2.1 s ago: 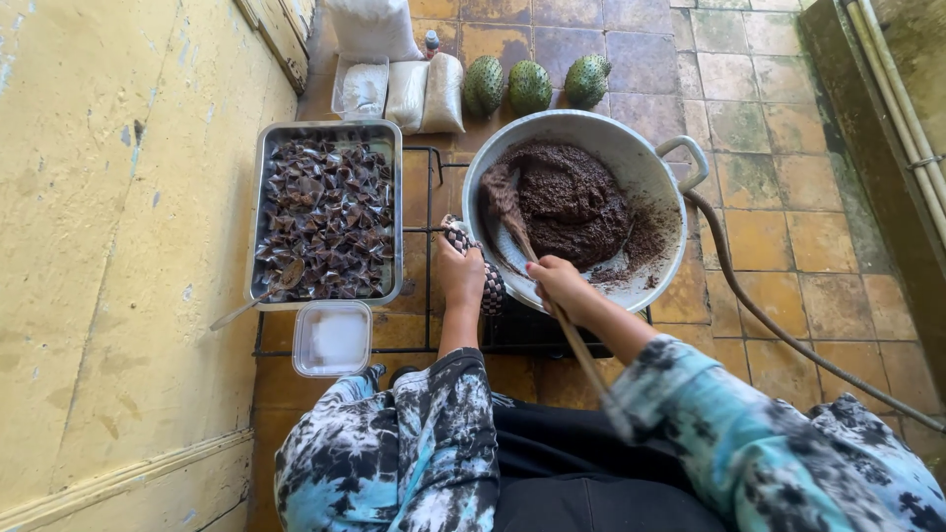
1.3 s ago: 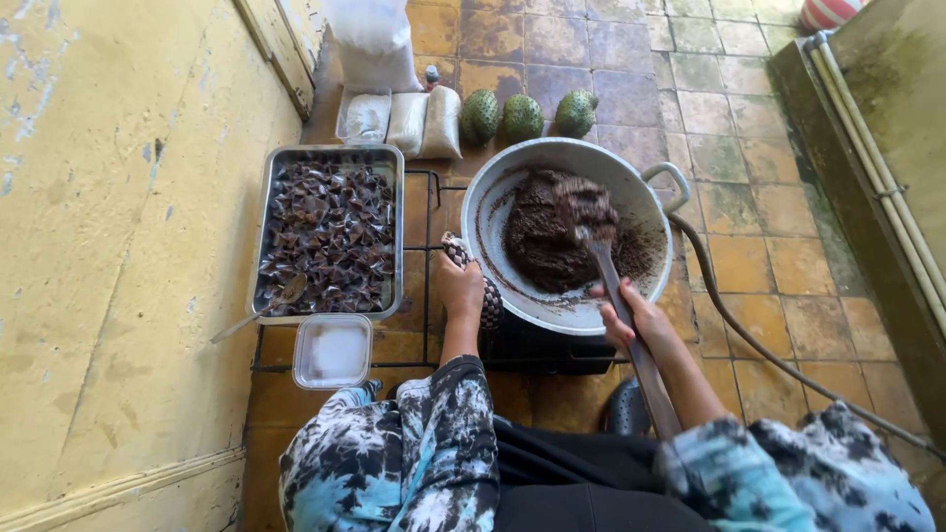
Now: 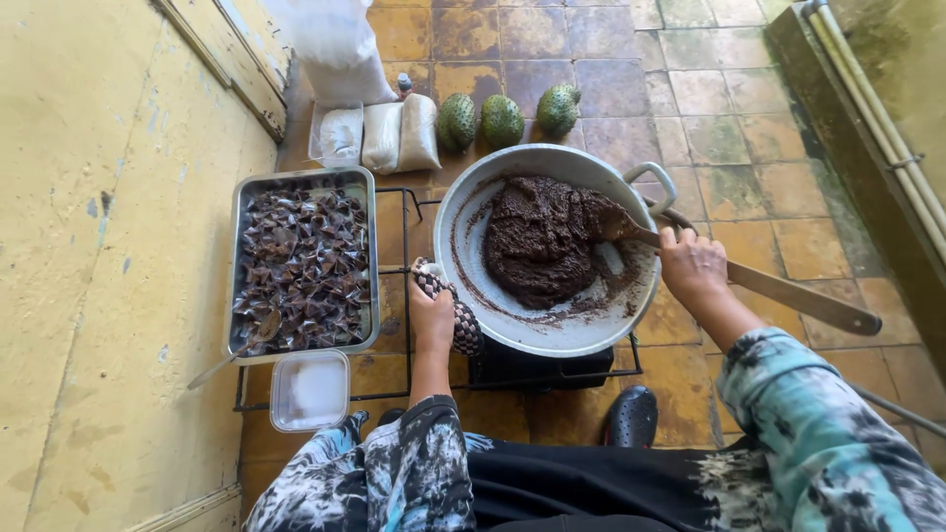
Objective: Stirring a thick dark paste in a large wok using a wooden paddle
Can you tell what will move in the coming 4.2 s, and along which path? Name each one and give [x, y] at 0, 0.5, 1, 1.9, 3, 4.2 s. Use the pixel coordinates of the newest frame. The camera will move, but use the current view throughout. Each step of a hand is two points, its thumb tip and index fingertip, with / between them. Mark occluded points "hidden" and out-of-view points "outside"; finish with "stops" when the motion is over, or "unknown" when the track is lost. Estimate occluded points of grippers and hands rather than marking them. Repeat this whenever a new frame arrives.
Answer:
long wooden paddle: [709, 262] [639, 216] [736, 253] [651, 250] [644, 320] [623, 304]
right hand: [661, 253]/[671, 239] [604, 225]/[596, 216] [702, 263]/[706, 256] [605, 245]/[601, 235] [613, 330]/[623, 327] [618, 266]/[588, 282]

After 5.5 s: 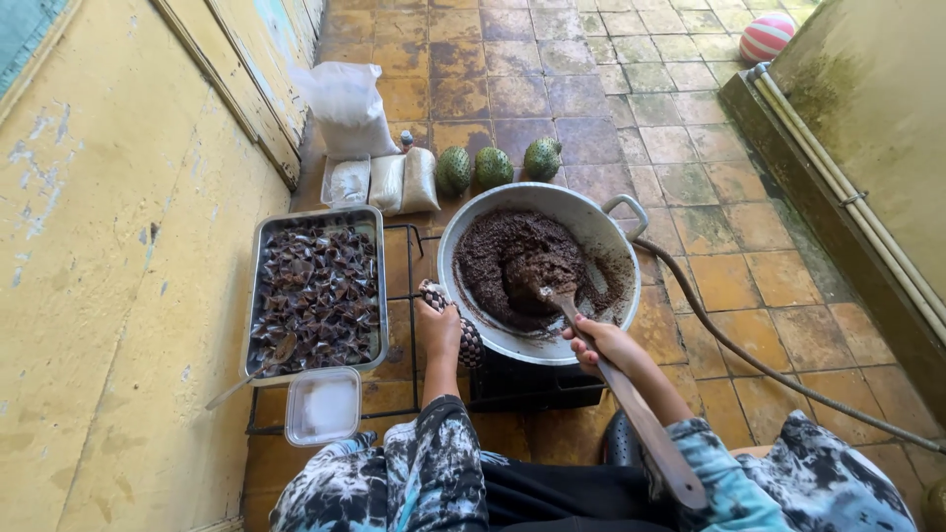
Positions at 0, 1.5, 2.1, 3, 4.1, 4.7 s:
long wooden paddle: [594, 349] [671, 294] [660, 307] [665, 300] [705, 268] [702, 251]
right hand: [578, 317]/[565, 334] [648, 288]/[633, 264] [642, 306]/[615, 280] [651, 297]/[623, 272] [667, 269]/[660, 261] [671, 271]/[674, 270]

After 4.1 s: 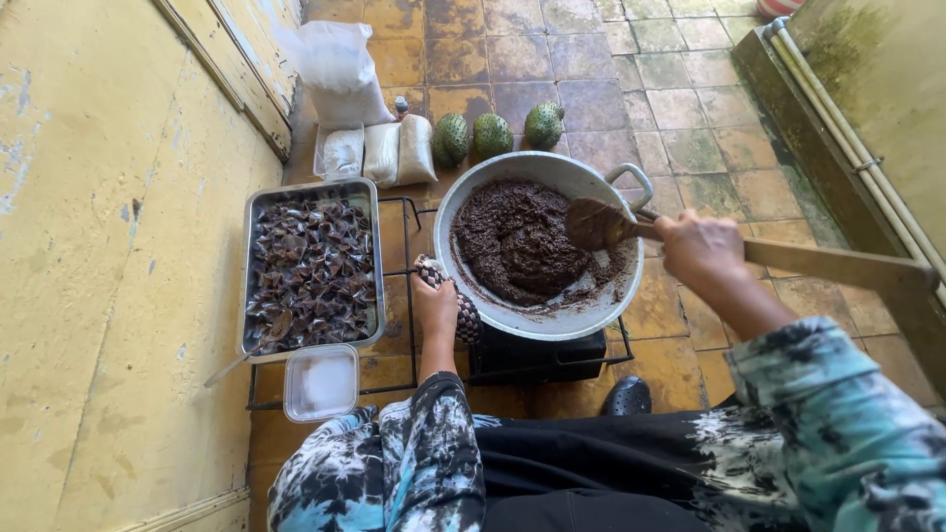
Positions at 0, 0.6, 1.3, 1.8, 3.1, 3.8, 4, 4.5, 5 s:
long wooden paddle: [709, 244] [707, 226] [679, 291] [522, 321] [591, 306] [600, 299] [595, 316] [696, 277] [668, 307]
right hand: [670, 244]/[663, 236] [674, 247]/[677, 246] [637, 302]/[629, 297] [500, 302]/[510, 302] [584, 271]/[564, 279] [590, 264]/[573, 276] [581, 281]/[572, 290] [639, 287]/[640, 274] [620, 311]/[613, 304]

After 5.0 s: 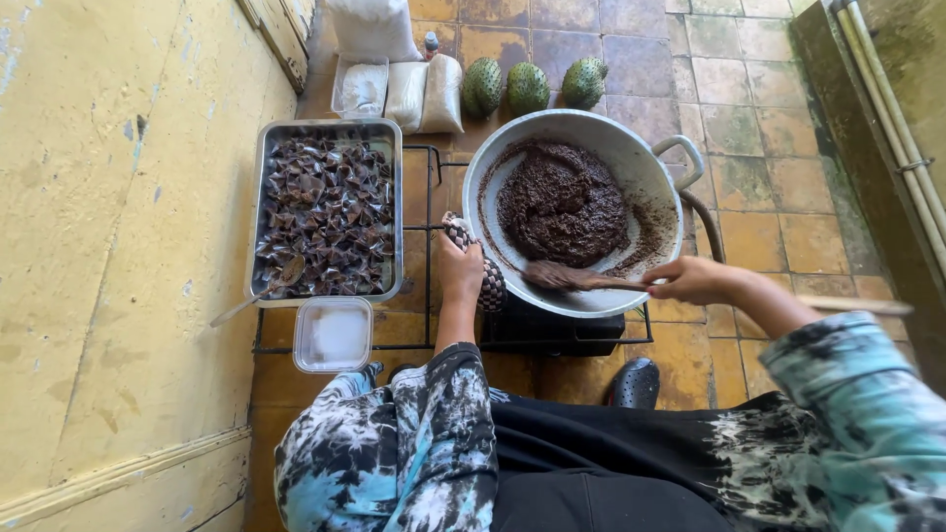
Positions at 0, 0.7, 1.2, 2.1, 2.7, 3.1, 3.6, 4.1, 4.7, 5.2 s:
long wooden paddle: [702, 293] [547, 255] [630, 300] [754, 245] [777, 215] [789, 206] [775, 217] [769, 211] [803, 194] [791, 200]
right hand: [650, 291]/[642, 283] [542, 212]/[534, 221] [624, 267]/[603, 268] [689, 233]/[700, 239] [729, 223]/[734, 224] [741, 211]/[738, 220] [711, 225]/[713, 233] [710, 225]/[713, 229] [770, 223]/[768, 217] [738, 236]/[744, 215]

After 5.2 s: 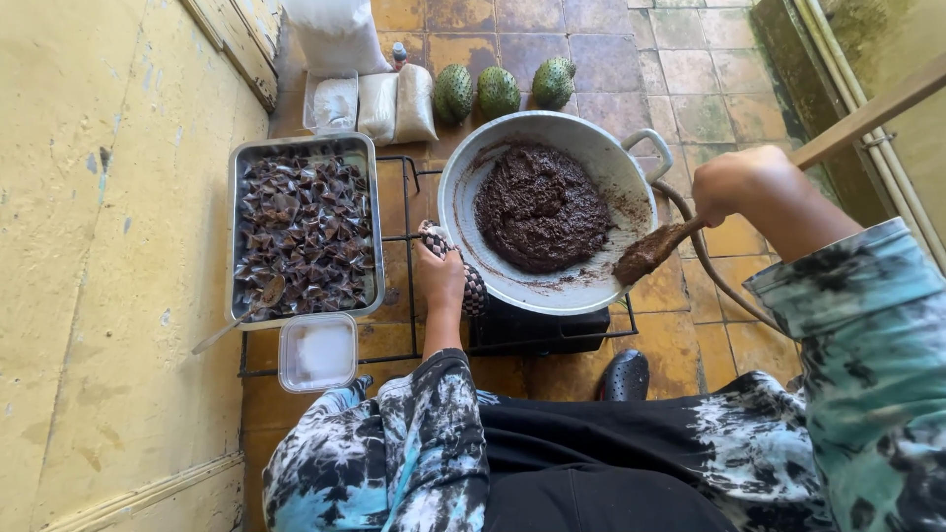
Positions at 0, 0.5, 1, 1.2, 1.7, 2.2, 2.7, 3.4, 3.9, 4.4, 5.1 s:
long wooden paddle: [754, 185] [743, 196] [722, 237] [727, 234] [724, 257] [676, 162] [672, 175] [694, 239] [736, 247] [729, 253] [661, 211]
right hand: [707, 223]/[712, 202] [707, 238]/[710, 219] [656, 257]/[647, 254] [660, 263]/[658, 258] [673, 240]/[674, 232] [617, 167]/[609, 154] [618, 195]/[602, 191] [672, 239]/[651, 222] [683, 240]/[682, 226] [672, 242]/[674, 246] [631, 213]/[611, 202]

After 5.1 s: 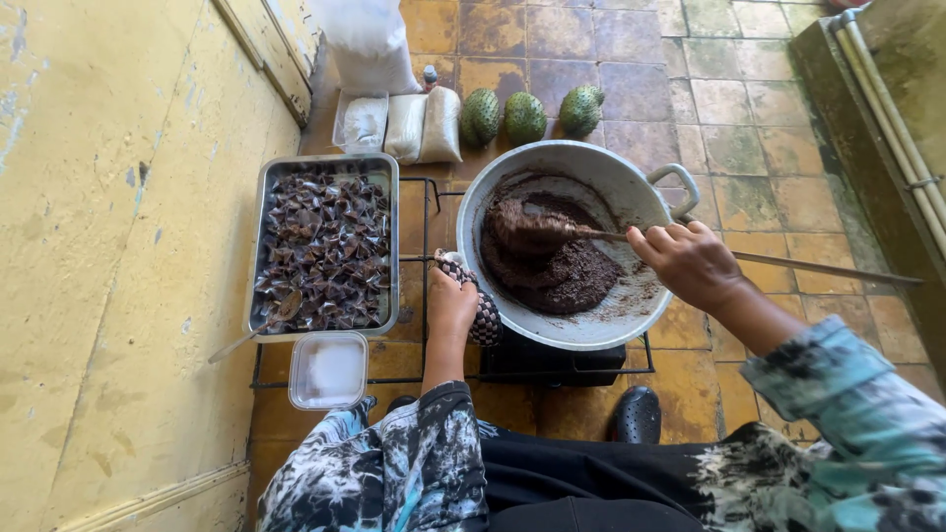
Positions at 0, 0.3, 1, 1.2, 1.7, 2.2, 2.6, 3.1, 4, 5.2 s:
long wooden paddle: [687, 250] [745, 275] [750, 322] [662, 335] [560, 315] [630, 317] [625, 304] [630, 316] [611, 357] [762, 260]
right hand: [656, 249]/[635, 237] [704, 258]/[691, 246] [676, 322]/[683, 313] [616, 337]/[623, 335] [545, 269]/[533, 286] [620, 265]/[597, 273] [628, 260]/[595, 269] [625, 270]/[600, 286] [595, 307]/[583, 321] [712, 253]/[702, 238]

